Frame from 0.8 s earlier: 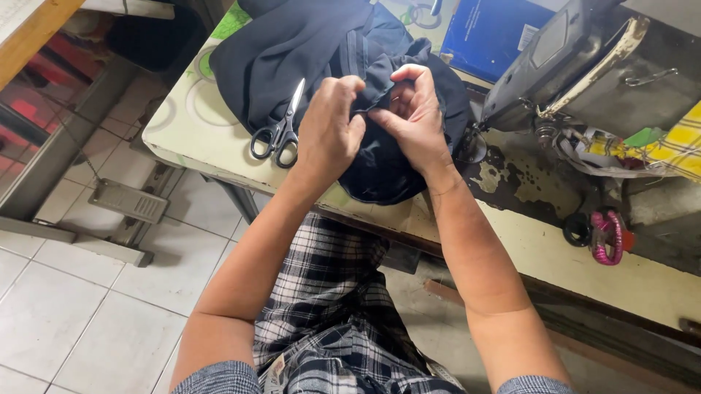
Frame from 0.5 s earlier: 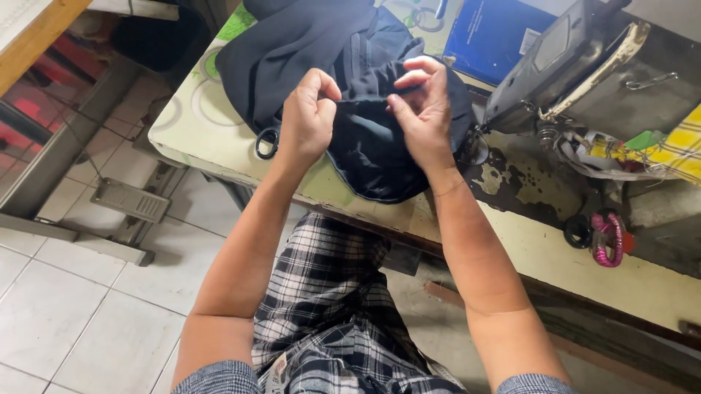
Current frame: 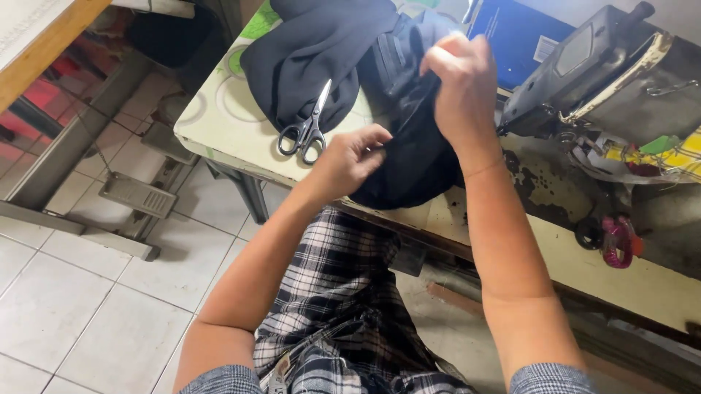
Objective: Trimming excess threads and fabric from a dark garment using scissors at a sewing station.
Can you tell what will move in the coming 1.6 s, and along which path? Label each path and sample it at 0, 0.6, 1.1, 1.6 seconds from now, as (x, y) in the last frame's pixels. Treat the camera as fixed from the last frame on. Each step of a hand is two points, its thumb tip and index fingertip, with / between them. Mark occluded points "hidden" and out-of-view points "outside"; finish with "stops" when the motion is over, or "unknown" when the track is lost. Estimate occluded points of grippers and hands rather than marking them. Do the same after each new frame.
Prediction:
left hand: (385, 156)/(391, 145) (399, 118)/(385, 126) (414, 122)/(416, 119) (418, 139)/(423, 144)
right hand: (435, 50)/(429, 75) (398, 122)/(410, 103) (418, 120)/(411, 113) (415, 120)/(406, 117)

